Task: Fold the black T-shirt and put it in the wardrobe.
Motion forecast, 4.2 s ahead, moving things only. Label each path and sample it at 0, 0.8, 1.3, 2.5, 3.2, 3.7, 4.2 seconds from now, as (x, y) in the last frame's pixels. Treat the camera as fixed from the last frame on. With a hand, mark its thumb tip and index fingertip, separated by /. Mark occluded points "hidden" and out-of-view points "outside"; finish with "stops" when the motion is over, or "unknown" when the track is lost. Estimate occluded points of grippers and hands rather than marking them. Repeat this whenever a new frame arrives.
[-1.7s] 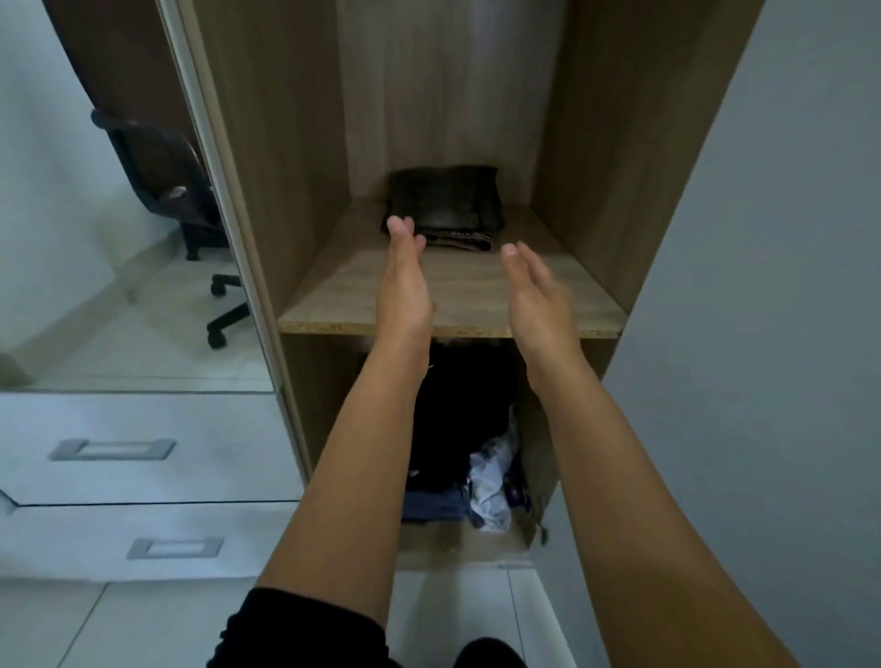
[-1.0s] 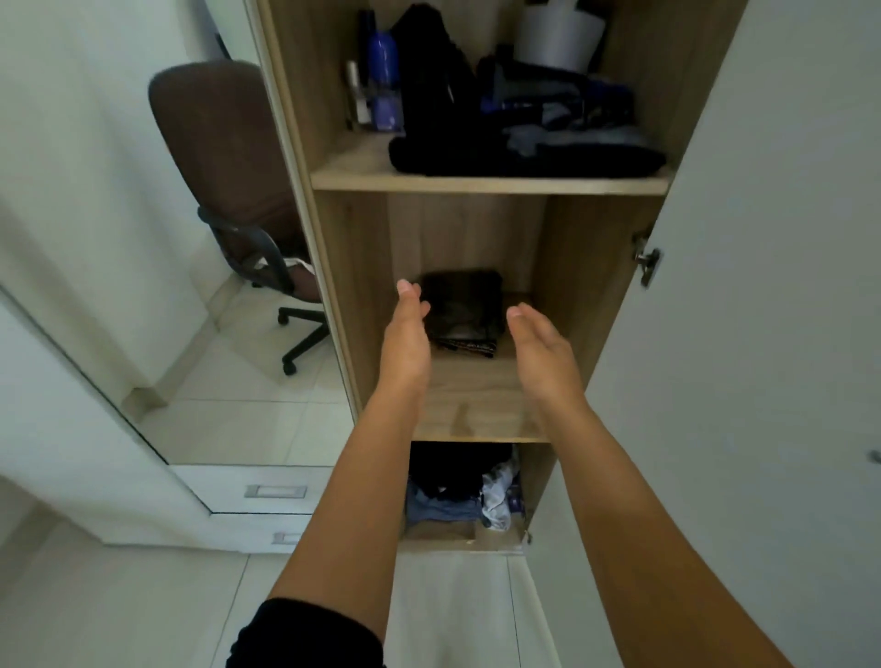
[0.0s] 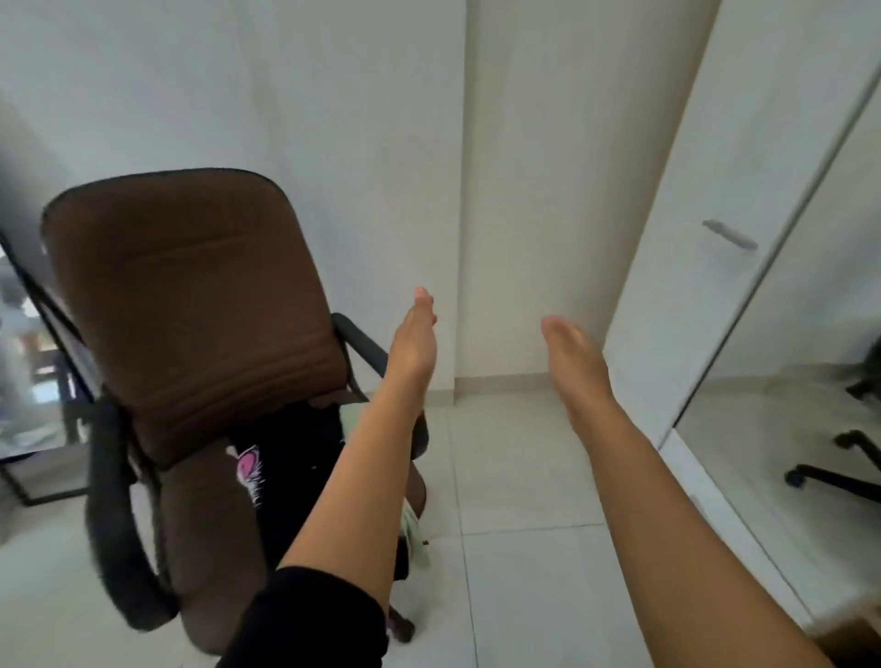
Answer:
black T-shirt with cat print: (296, 475) (296, 475) (304, 478) (300, 475) (246, 418) (160, 294) (194, 306)
left hand: (421, 286)/(431, 295) (212, 361)/(221, 377) (235, 400)/(226, 409) (218, 412)/(214, 414) (97, 326)/(111, 322) outside outside
right hand: (549, 319)/(549, 315) (302, 369)/(315, 361) (286, 399)/(292, 390) (290, 384)/(297, 375) (287, 286)/(284, 279) (295, 153)/(286, 141) (318, 154)/(310, 158)

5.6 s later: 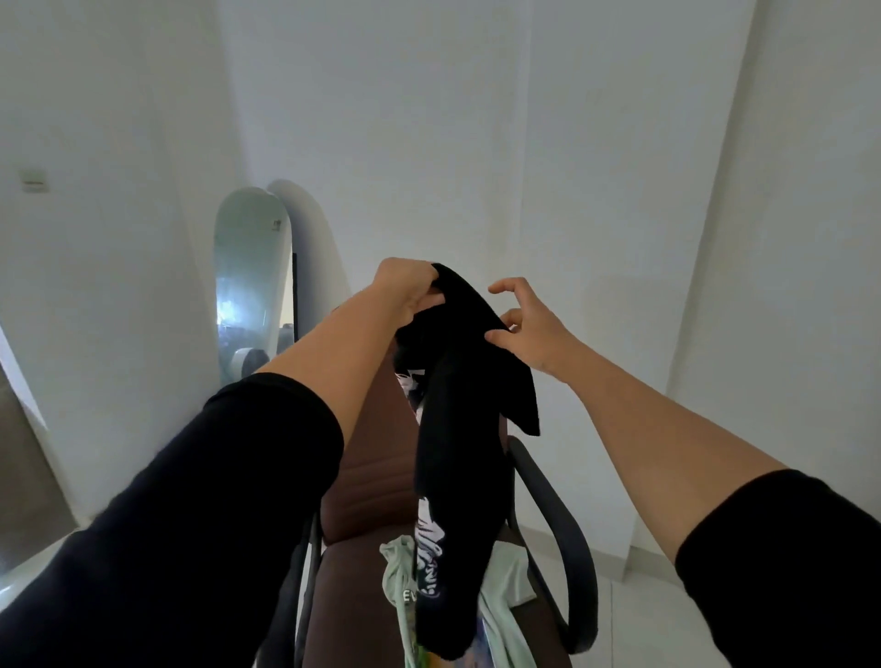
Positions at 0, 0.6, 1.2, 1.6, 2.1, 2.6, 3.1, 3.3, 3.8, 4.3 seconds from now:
black T-shirt with cat print: (461, 448) (410, 427) (456, 456) (453, 457) (450, 455) (442, 498) (424, 547) (433, 571) (448, 604) (439, 588)
left hand: (431, 279)/(439, 276) (401, 232)/(395, 230) (384, 316)/(365, 316) (442, 274)/(440, 273) (390, 306)/(406, 299) (368, 342)/(395, 343) (350, 387)/(415, 365) (353, 405)/(421, 383) (384, 441)/(431, 427) (399, 479)/(420, 467)
right hand: (489, 333)/(489, 295) (437, 357)/(438, 359) (534, 318)/(538, 311) (521, 325)/(496, 308) (531, 293)/(536, 298) (518, 335)/(493, 336) (550, 384)/(501, 383) (563, 401)/(506, 403) (523, 436)/(488, 438) (478, 489)/(465, 471)

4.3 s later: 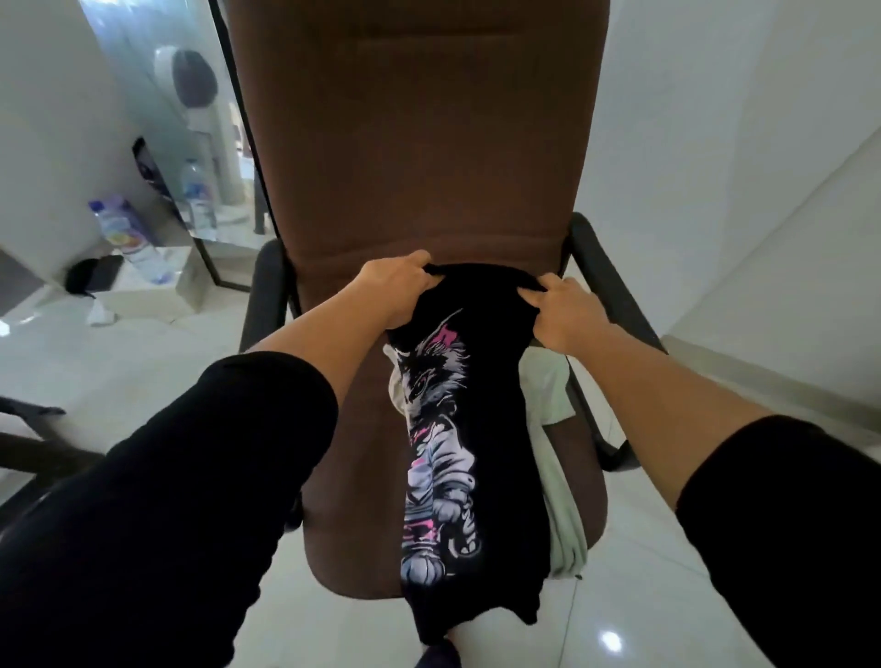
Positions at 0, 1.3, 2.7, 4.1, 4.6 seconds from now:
black T-shirt with cat print: (471, 448) (471, 476) (467, 472) (802, 487) hidden
left hand: (409, 294)/(443, 273) (429, 372)/(428, 367) (451, 485)/(421, 434) (796, 537)/(721, 359) unknown
right hand: (538, 315)/(517, 282) (487, 372)/(489, 369) (486, 495)/(504, 440) outside unknown

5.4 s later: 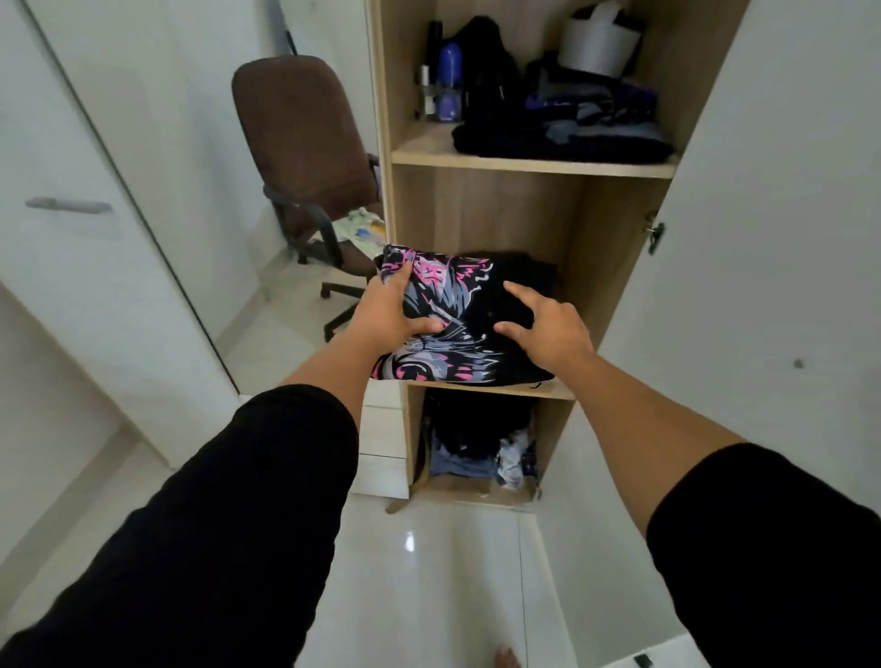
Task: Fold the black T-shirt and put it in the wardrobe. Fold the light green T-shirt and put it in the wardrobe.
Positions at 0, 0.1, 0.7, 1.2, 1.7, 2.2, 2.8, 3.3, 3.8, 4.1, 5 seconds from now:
black T-shirt with cat print: (465, 317) (485, 313) (495, 335) (491, 348) (491, 334) (491, 334) (491, 334) hidden hidden hidden hidden
left hand: (446, 325)/(405, 258) (466, 321)/(430, 257) (482, 339)/(465, 301) (480, 350)/(461, 323) (469, 287)/(455, 279) (438, 240)/(418, 232) (1, 403)/outside unknown
right hand: (497, 321)/(508, 277) (511, 316)/(522, 278) (510, 339)/(520, 318) (508, 346)/(521, 333) (521, 300)/(538, 292) (509, 247)/(523, 237) (221, 335)/(243, 301) outside outside outside outside

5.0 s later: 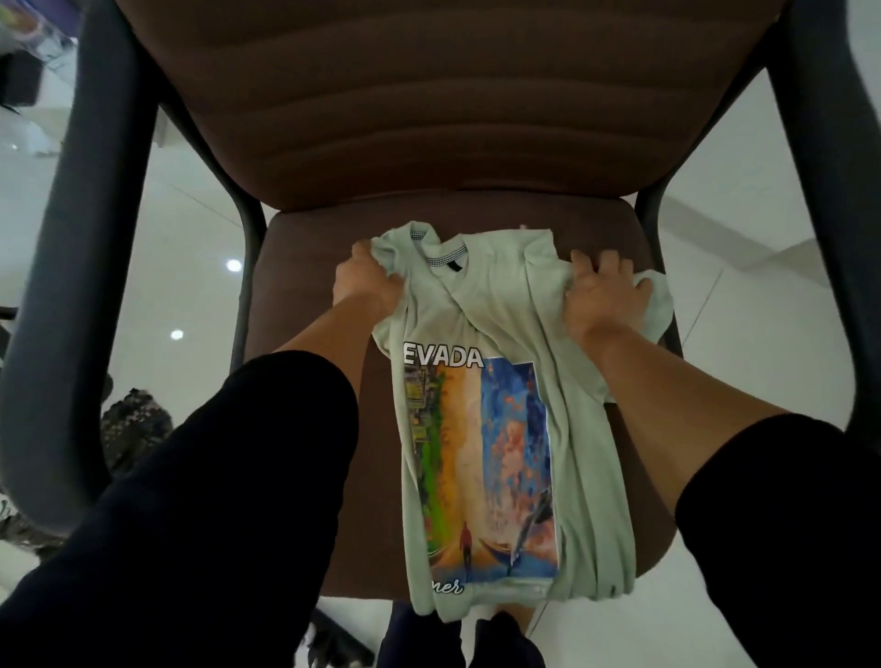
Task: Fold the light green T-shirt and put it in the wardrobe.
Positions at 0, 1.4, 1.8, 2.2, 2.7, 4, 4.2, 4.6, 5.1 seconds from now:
light green printed T-shirt: (498, 420) (481, 551) (478, 524) (470, 611) hidden hidden hidden hidden hidden
left hand: (394, 272)/(365, 249) (500, 333)/(448, 299) (434, 376)/(463, 333) (417, 375)/(419, 324) unknown
right hand: (575, 290)/(581, 251) (473, 408)/(440, 364) (517, 368)/(482, 279) (454, 330)/(457, 290) unknown

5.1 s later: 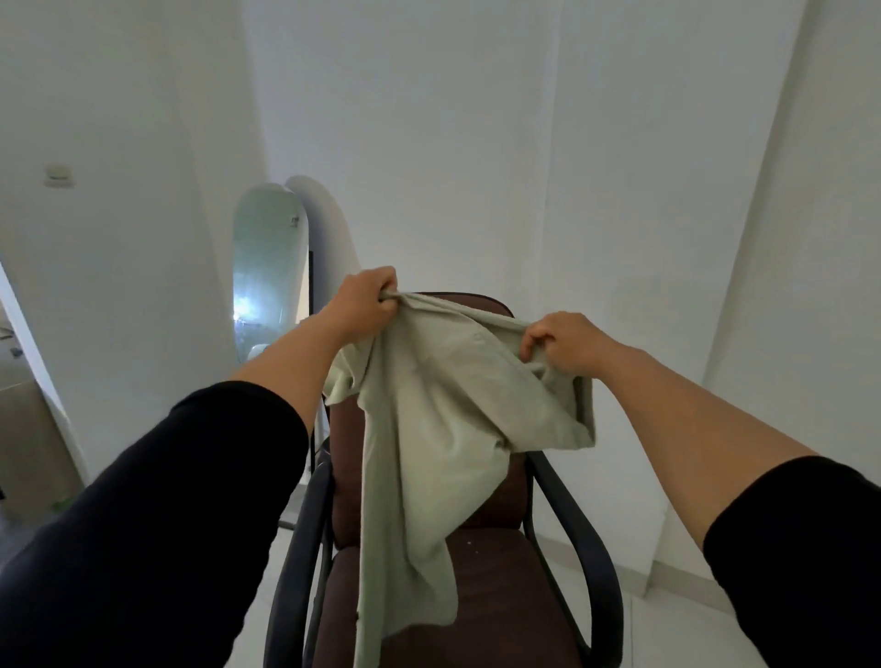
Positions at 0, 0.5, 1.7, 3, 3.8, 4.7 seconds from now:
light green printed T-shirt: (440, 441) (398, 431) (482, 491) (454, 526) outside (467, 609)
left hand: (383, 297)/(382, 296) (400, 229)/(406, 228) (420, 386)/(429, 385) (402, 402)/(392, 398) (377, 491)/(429, 508) (431, 516)/(437, 513)
right hand: (553, 340)/(524, 358) (475, 388)/(485, 395) (521, 322)/(521, 303) (536, 362)/(498, 371) (604, 398)/(557, 410) (502, 475)/(497, 473)

